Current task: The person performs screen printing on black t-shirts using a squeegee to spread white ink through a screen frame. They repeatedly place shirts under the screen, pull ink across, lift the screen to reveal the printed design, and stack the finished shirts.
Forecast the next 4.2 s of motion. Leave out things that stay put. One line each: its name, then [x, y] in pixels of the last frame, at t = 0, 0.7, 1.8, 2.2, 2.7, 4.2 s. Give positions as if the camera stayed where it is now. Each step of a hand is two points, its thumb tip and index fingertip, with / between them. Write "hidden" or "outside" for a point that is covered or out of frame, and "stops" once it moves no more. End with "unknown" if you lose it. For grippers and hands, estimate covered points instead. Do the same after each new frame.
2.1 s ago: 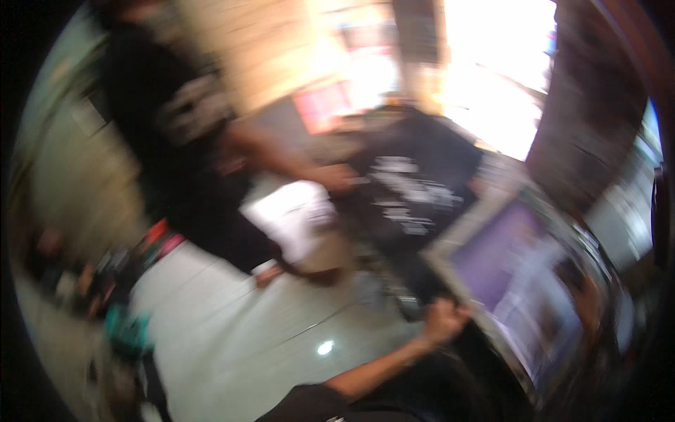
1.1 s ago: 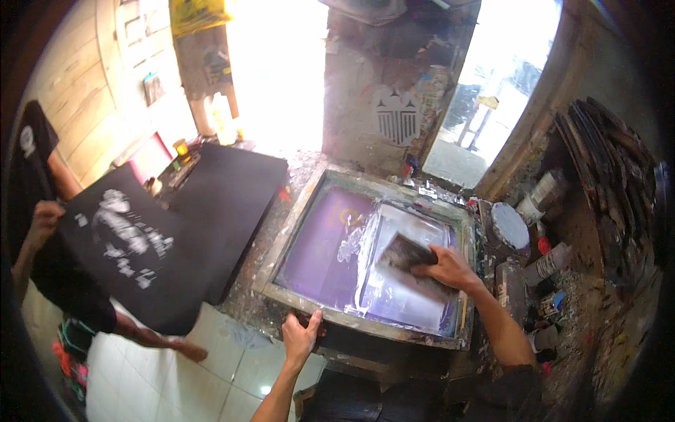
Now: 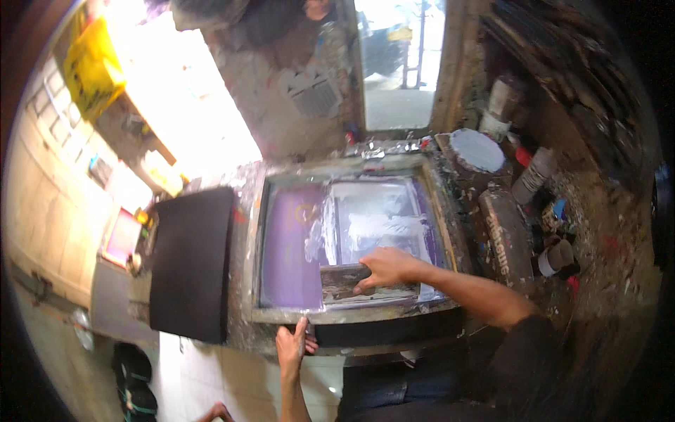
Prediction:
wooden squeegee: [364, 280] [380, 227] [372, 182] [388, 280] [378, 293] [350, 44]
purple mesh screen frame: [346, 241] [354, 233] [354, 233] [354, 233] [352, 238] [321, 122]
black fabric piece: [382, 330] [382, 330] [382, 330] [382, 330] [382, 330] [379, 253]
left hand: [303, 318]/[303, 336] [356, 230]/[342, 222] [361, 189]/[346, 174] [366, 288]/[347, 276] [301, 318]/[291, 307] [323, 189]/[321, 181]
right hand: [355, 296]/[371, 275] [406, 226]/[412, 215] [392, 187]/[400, 176] [426, 278]/[424, 273] [380, 305]/[398, 286] [349, 42]/[388, 40]

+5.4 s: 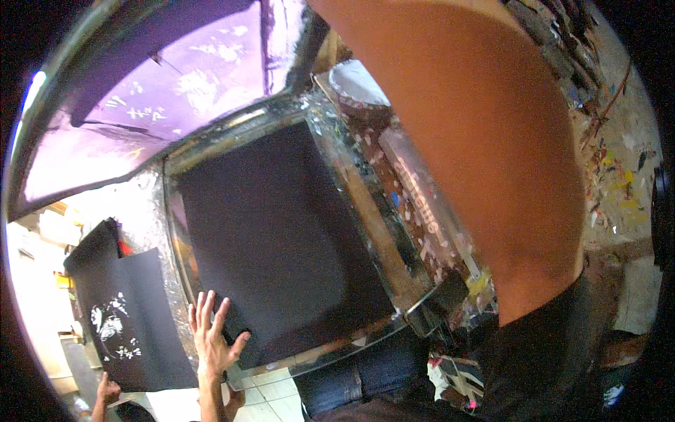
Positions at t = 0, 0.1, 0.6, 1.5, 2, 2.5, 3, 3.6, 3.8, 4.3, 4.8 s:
wooden squeegee: hidden hidden [124, 39] [243, 155] [285, 283] [250, 179] [283, 297] [102, 56] [105, 25] outside outside
purple mesh screen frame: [174, 90] [164, 92] [177, 107] [235, 237] [233, 238] [233, 240] [244, 234] [154, 134] [153, 109] [143, 106] [158, 100]
black fabric piece: [280, 243] [280, 243] [276, 247] [293, 344] [293, 344] [293, 344] [293, 344] [293, 344] [270, 251] [117, 330] [109, 331]
left hand: [250, 334]/[225, 301] [251, 336]/[227, 302] [251, 333]/[230, 298] [221, 347]/[216, 349] [228, 352]/[230, 358] [228, 357]/[228, 364] [206, 348]/[209, 342] [189, 221]/[170, 205] [212, 228]/[203, 218] [119, 388]/[116, 386] [140, 315]/[130, 319]
right hand: [97, 9]/outside [97, 8]/outside [91, 53]/[152, 4] [237, 172]/[240, 159] [281, 277]/[283, 271] [239, 194]/[246, 179] [273, 306]/[276, 293] [75, 96]/[162, 41] [68, 64]/[148, 2] [107, 12]/outside [128, 1]/outside

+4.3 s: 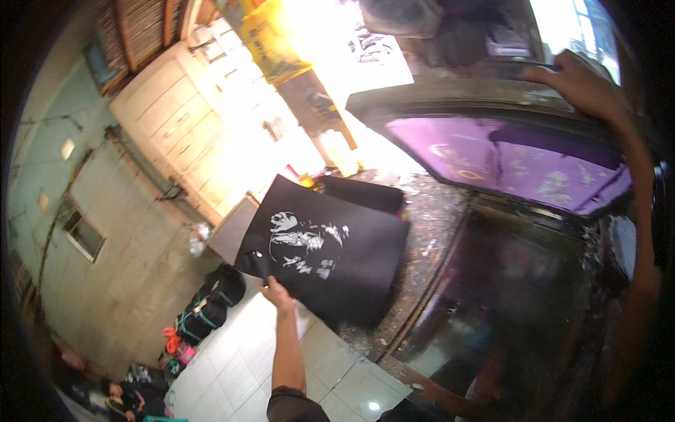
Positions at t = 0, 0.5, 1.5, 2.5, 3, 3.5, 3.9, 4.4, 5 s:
wooden squeegee: [548, 72] [553, 71] [546, 80] hidden hidden hidden hidden [540, 80] [498, 331]
purple mesh screen frame: [501, 153] [505, 156] [519, 153] [523, 177] [526, 174] [528, 171] [531, 168] [524, 160] [488, 287]
black fabric piece: [325, 251] [320, 246] [309, 240] [309, 240] hidden hidden hidden hidden hidden
black fabric piece: [364, 193] [364, 193] [372, 227] [502, 319] [502, 327] [513, 324] [509, 319] [504, 318] [456, 389]
left hand: [275, 273]/[274, 270] [360, 264]/[348, 258] [350, 245]/[350, 244] [426, 305]/[409, 282] [435, 303]/[427, 286] [437, 298]/[440, 276] [440, 301]/[444, 279] [442, 300]/[448, 279] [386, 315]/[382, 315]
right hand: [525, 76]/[556, 68] [536, 78]/[565, 72] [520, 83]/[551, 80] [507, 89]/[506, 63] unknown

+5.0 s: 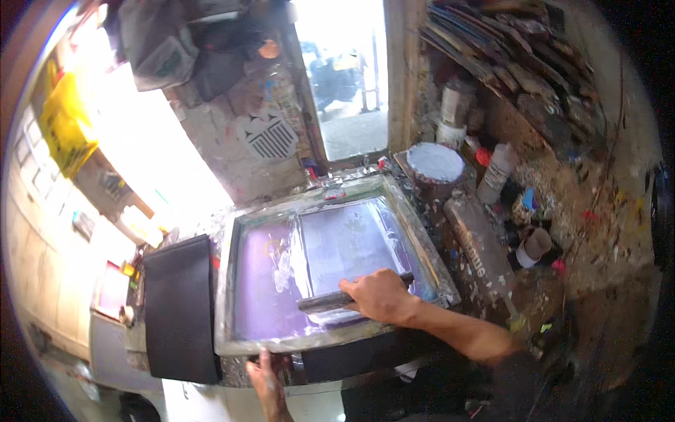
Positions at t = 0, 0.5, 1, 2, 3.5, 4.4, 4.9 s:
wooden squeegee: [353, 294] [344, 226] [351, 258] [303, 120] hidden hidden hidden
purple mesh screen frame: [322, 269] [326, 275] [326, 274] [302, 176] hidden hidden hidden
black fabric piece: [364, 357] [364, 357] [364, 357] [359, 285] [211, 312] stops
black fabric piece: [181, 309] [181, 309] [181, 309] [181, 309] [352, 291] [347, 295] [352, 285]
left hand: [257, 346]/[256, 348] [280, 359]/[275, 365] [278, 360]/[274, 366] [287, 223]/[285, 216] [280, 285]/[271, 276] [273, 290]/[269, 275] [275, 286]/[269, 272]
right hand: [345, 304]/[349, 286] [340, 237]/[343, 230] [341, 266]/[351, 255] [274, 137]/[325, 124] unknown

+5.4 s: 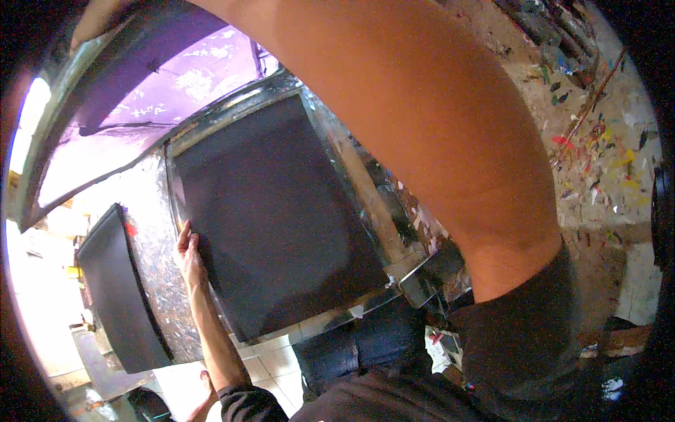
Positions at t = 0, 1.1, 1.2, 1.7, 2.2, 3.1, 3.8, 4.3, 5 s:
wooden squeegee: hidden hidden hidden [185, 170] [259, 247] [227, 136] [280, 243] [241, 127] [278, 254]
purple mesh screen frame: hidden [157, 94] [153, 94] [193, 174] [240, 207] [239, 215] [239, 215] [239, 215] [239, 205]
black fabric piece: [276, 216] [274, 217] [271, 219] [266, 310] stops
left hand: [194, 232]/[187, 219] [319, 321]/[314, 299] [319, 318]/[315, 297] [210, 300]/[193, 284] [248, 305]/[246, 308] [248, 373]/[254, 366] [224, 346]/[230, 342] [233, 347]/[210, 340] [232, 319]/[207, 310]

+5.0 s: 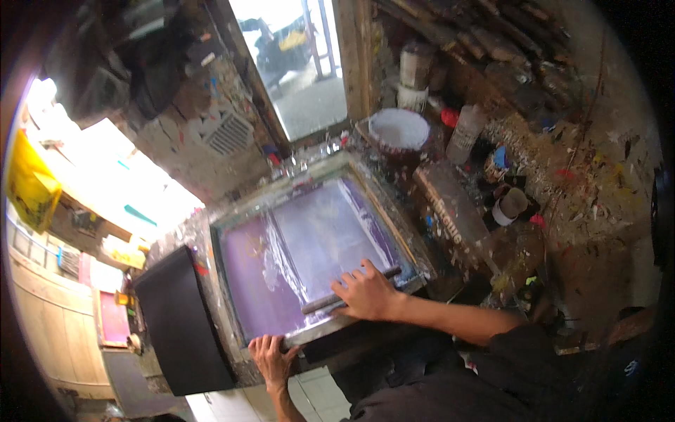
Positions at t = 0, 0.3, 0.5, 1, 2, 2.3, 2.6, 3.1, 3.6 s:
wooden squeegee: [350, 290] [310, 233] [247, 112] [227, 71] [222, 69] [234, 75] [293, 199] [356, 285] [327, 240]
purple mesh screen frame: [308, 253] [287, 228] [261, 166] [240, 147] [239, 144] [235, 146] [255, 222] [307, 257] [310, 259]
black fabric piece: [353, 338] [353, 338] [353, 338] [330, 255] [204, 337] [204, 337] [204, 337] [204, 337] hidden
black fabric piece: [181, 322] [181, 322] [181, 322] [181, 322] [338, 259] [335, 259] [343, 327] stops
left hand: [303, 346]/[280, 339] [231, 309]/[201, 305] [247, 235]/[238, 230] [258, 204]/[253, 202] [336, 346]/[314, 323] [340, 346]/[316, 321] [291, 313]/[263, 298] [318, 332]/[318, 332] [323, 336]/[324, 350]
right hand: [336, 305]/[343, 287] [292, 259]/[317, 221] [221, 140]/[272, 117] [198, 95]/[241, 70] [193, 96]/[217, 59] [195, 94]/[225, 71] [273, 220]/[292, 185] [355, 284]/[351, 280] [322, 239]/[322, 227]

